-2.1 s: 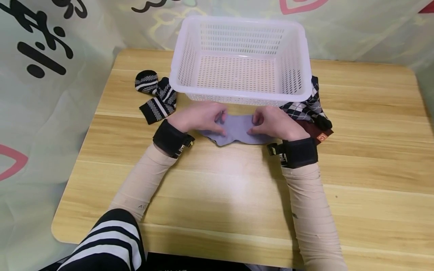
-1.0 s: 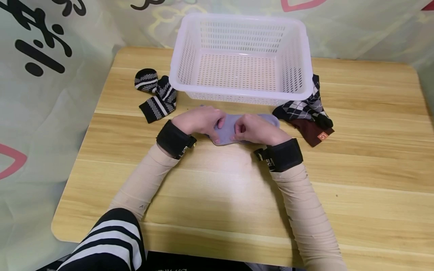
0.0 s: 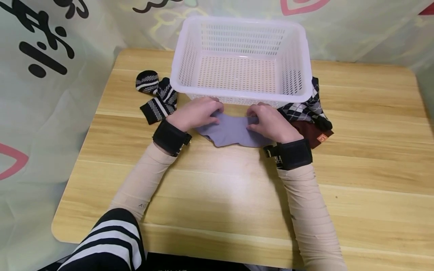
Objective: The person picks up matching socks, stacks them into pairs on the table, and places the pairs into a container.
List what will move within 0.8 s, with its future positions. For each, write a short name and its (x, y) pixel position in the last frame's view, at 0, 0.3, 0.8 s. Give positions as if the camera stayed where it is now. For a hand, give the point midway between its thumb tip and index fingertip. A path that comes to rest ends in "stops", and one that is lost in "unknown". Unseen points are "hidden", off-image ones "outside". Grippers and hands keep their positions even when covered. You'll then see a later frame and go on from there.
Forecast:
left hand: (224, 118) (221, 122) (217, 126)

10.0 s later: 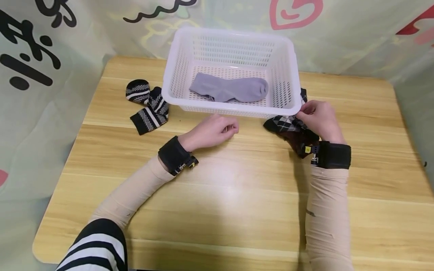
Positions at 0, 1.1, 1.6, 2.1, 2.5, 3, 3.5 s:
black argyle sock: (292, 121) (295, 122) (308, 112) (321, 104) (329, 102) (319, 105) hidden
right hand: (303, 113) (311, 112) (325, 97) (333, 90) (346, 83) (335, 83) unknown

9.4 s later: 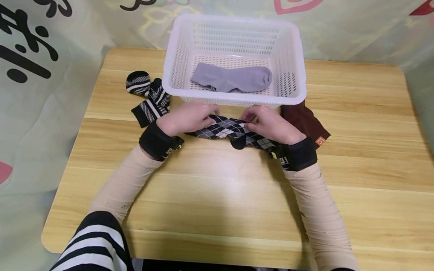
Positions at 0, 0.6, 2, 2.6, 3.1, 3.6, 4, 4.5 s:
left hand: (219, 119) (221, 133) (218, 127) (225, 135) (223, 135) (220, 135) stops
right hand: (248, 123) (251, 137) (253, 136) (256, 138) (262, 138) (270, 132) (267, 135) (265, 140)

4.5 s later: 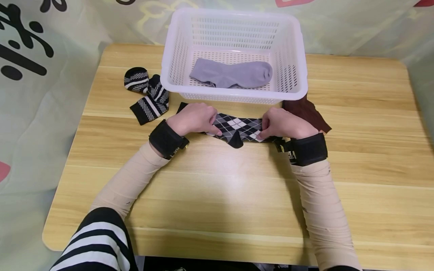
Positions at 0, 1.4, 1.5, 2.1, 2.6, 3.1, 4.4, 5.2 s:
left hand: (218, 130) (220, 128) (220, 129) (219, 129) (219, 129) (221, 136) (143, 66) (151, 87)
right hand: (265, 137) (254, 133) stops

